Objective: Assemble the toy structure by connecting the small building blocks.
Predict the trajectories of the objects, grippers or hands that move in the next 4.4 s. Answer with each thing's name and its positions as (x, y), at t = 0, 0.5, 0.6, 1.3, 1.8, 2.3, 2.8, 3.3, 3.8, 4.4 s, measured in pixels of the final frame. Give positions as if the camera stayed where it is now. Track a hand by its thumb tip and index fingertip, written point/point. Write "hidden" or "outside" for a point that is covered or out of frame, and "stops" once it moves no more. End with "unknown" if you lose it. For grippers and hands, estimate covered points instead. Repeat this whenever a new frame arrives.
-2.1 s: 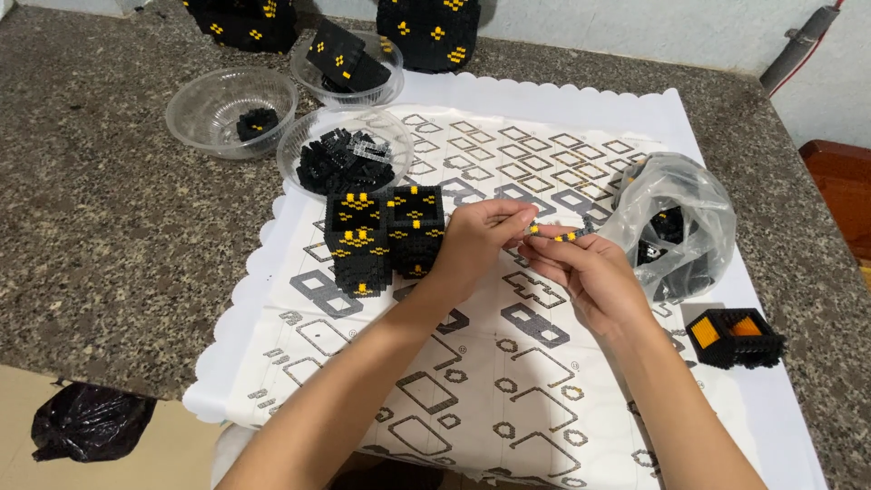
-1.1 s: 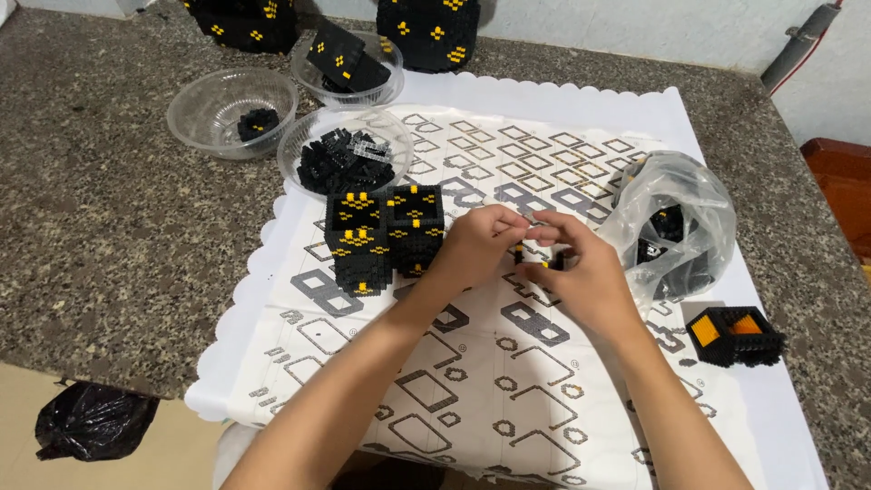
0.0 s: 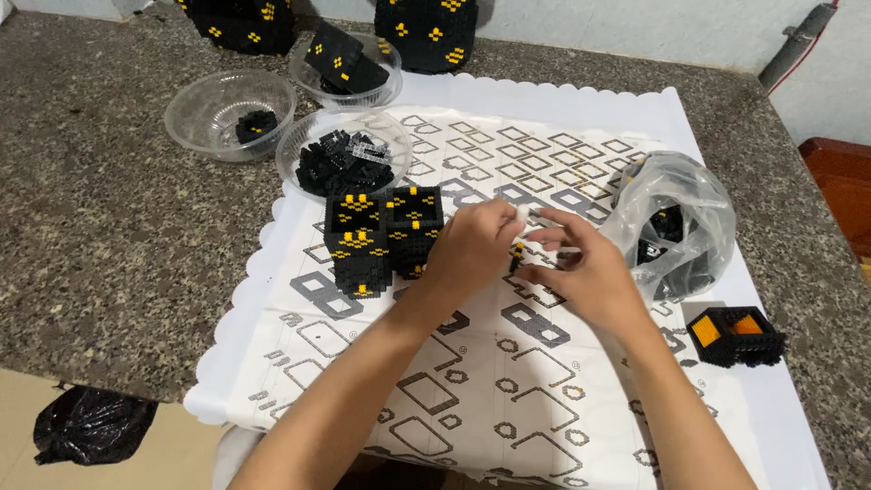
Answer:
small white glue tube: (523, 215) (529, 211) (513, 213) (521, 218) (528, 206) (512, 211) (526, 205) (492, 215) (542, 232) (549, 236)
left hand: (520, 217)/(510, 224) (527, 217)/(510, 234) (520, 224)/(501, 242) (519, 221)/(503, 236) (529, 216)/(510, 227) (515, 225)/(502, 237) (528, 214)/(512, 232) (510, 238)/(492, 244) (544, 243)/(524, 256) (546, 245)/(533, 252)
right hand: (523, 276)/(541, 217) (531, 282)/(542, 226) (532, 282)/(542, 222) (547, 283)/(545, 226) stops

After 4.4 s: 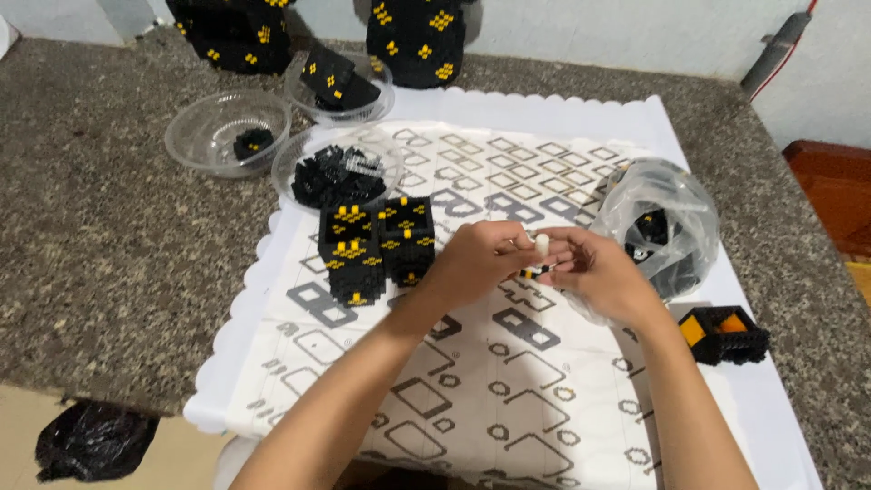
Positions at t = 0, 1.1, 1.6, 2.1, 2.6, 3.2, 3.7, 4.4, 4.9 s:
small white glue tube: (540, 244) (504, 217) (491, 220) stops
clear plastic bag of blocks: (655, 231) (655, 231) (640, 244) stops
left hand: (537, 252)/(525, 260) (501, 229)/(493, 227) (463, 254)/(494, 229) (517, 256)/(519, 241) (515, 257)/(518, 243) (519, 260)/(519, 243) (515, 260)/(518, 246) (506, 262)/(511, 251) (518, 271)/(514, 271)
right hand: (545, 286)/(541, 234) (557, 267)/(556, 219) (681, 224)/(676, 221) (662, 246)/(642, 216) (653, 239)/(645, 228) (652, 228)/(652, 227) (652, 225)/(652, 231) (659, 235)/(655, 229) (652, 231)/(653, 232)

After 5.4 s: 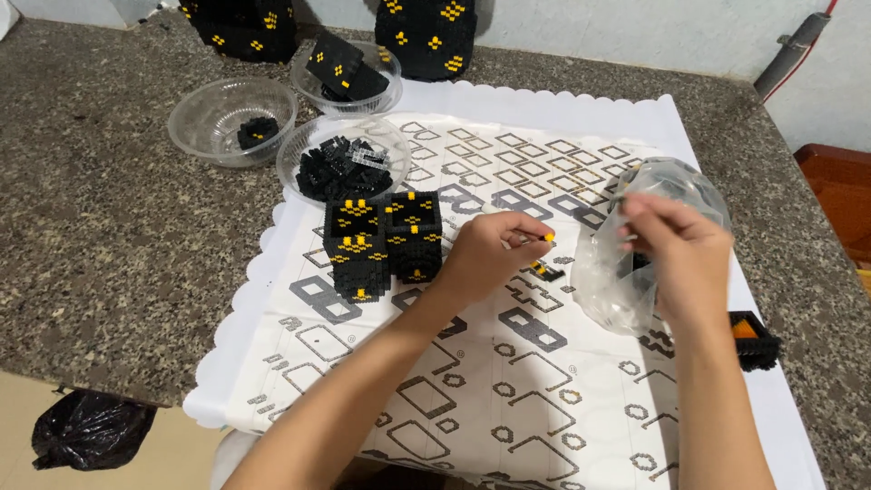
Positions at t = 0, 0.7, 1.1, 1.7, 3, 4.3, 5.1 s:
small black block: hidden (560, 223) (561, 222) (560, 223) (560, 221) (536, 239) hidden
left hand: (545, 246)/(548, 238) (551, 233)/(549, 216) (554, 238)/(551, 216) (555, 238)/(550, 217) (554, 238)/(550, 216) (527, 229)/(525, 228) (532, 221)/(522, 223)
right hand: (628, 209)/(624, 202) (566, 231)/(564, 222) (565, 232)/(563, 225) (567, 233)/(563, 226) (568, 232)/(564, 224) (546, 252)/(543, 238) (533, 293)/(534, 239)

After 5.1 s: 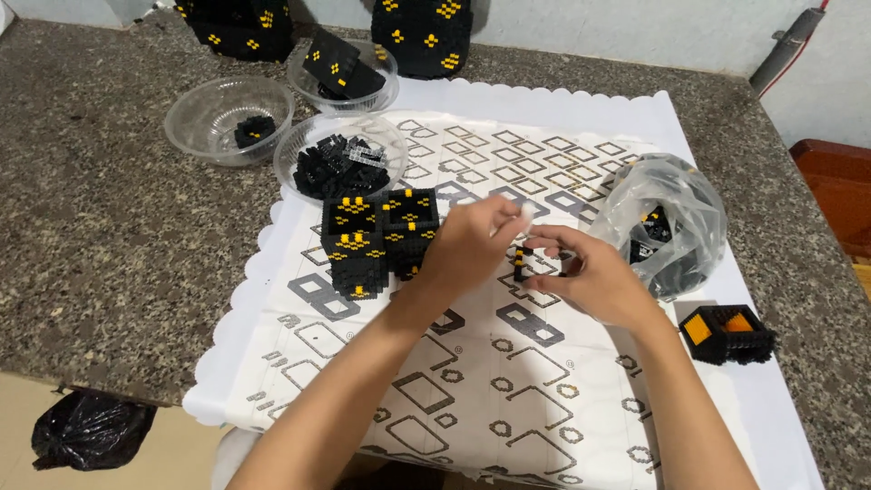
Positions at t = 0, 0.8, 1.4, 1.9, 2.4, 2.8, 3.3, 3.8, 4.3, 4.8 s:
black and yellow block strip: (520, 268) (519, 270) (527, 272) (534, 274) (532, 273) (531, 274) (531, 277) (531, 277) (532, 277) (539, 271)
small white glue tube: (527, 211) (528, 240) (535, 215) (541, 221) (524, 221) (524, 224) (537, 222) (522, 222) (525, 207) hidden
left hand: (527, 218)/(518, 221) (521, 245)/(518, 248) (533, 222)/(527, 228) (538, 227)/(529, 236) (527, 233)/(516, 245) (527, 231)/(517, 242) (541, 227)/(523, 237) (529, 224)/(512, 240) (519, 216)/(518, 216) (526, 243)/(533, 239)
right hand: (529, 290)/(529, 236) (528, 286)/(530, 236) (544, 291)/(548, 227) (562, 290)/(558, 246) (561, 289)/(556, 246) (560, 289)/(556, 246) (562, 291)/(556, 248) (563, 290)/(556, 248) (562, 291)/(555, 249) (568, 286)/(558, 234)

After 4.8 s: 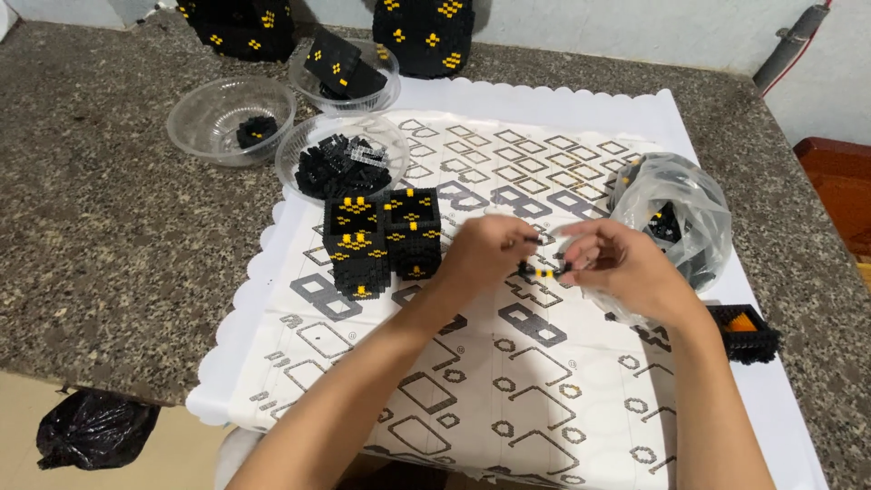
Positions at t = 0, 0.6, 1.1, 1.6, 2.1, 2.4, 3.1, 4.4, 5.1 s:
black and yellow block strip: (540, 272) (565, 236) (574, 232) (570, 230) (554, 225) (556, 226) (559, 229) (559, 233) (589, 323)
clear plastic bag of blocks: (666, 226) (666, 226) (666, 226) (666, 226) (657, 232) (649, 238) (649, 235) (657, 254) (647, 247)
left hand: (526, 245)/(534, 240) (531, 221)/(525, 214) (541, 222)/(536, 217) (536, 227)/(533, 219) (524, 215)/(531, 224) (525, 216)/(532, 224) (528, 218)/(533, 229) (529, 220)/(534, 232) (584, 291)/(584, 294)
right hand: (570, 287)/(559, 235) (539, 246)/(543, 228) (545, 238)/(550, 224) (540, 240)/(548, 214) (693, 261)/(687, 222) (664, 252)/(665, 227) (665, 262)/(666, 217) (650, 282)/(672, 234) (662, 275)/(651, 229)

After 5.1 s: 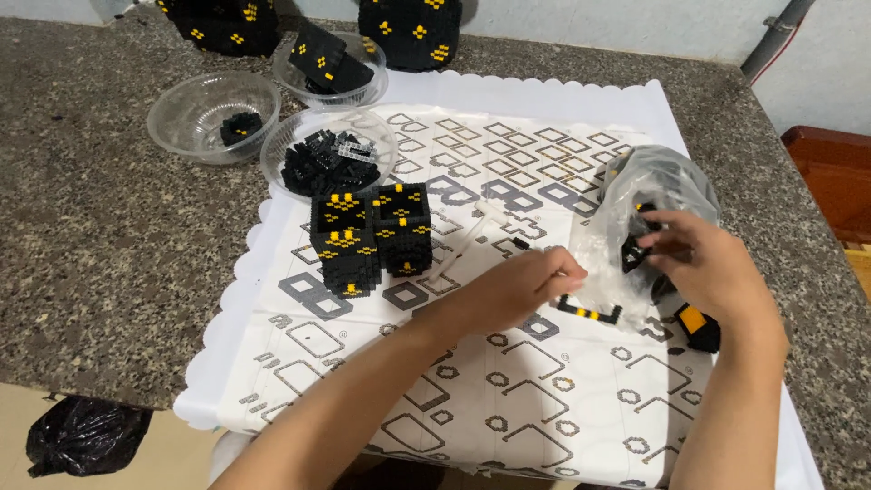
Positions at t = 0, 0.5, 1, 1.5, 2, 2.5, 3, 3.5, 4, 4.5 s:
black and yellow block strip: (582, 312) (583, 318) (564, 304) (564, 305) (549, 264) (550, 262) (551, 272) (518, 266) stops
left hand: (577, 280)/(577, 283) (582, 287)/(608, 272) (563, 274)/(552, 289) (564, 272)/(553, 286) (536, 233)/(533, 251) (538, 231)/(533, 251) (546, 237)/(549, 252) (541, 229)/(550, 219) stops
right hand: (655, 263)/(644, 217) (676, 270)/(660, 215) (669, 269)/(656, 222) (652, 252)/(654, 226) (683, 262)/(655, 231) (663, 260)/(660, 224) (649, 257)/(656, 231) (589, 226)/(593, 208) (562, 232)/(570, 217) (560, 233)/(568, 218)

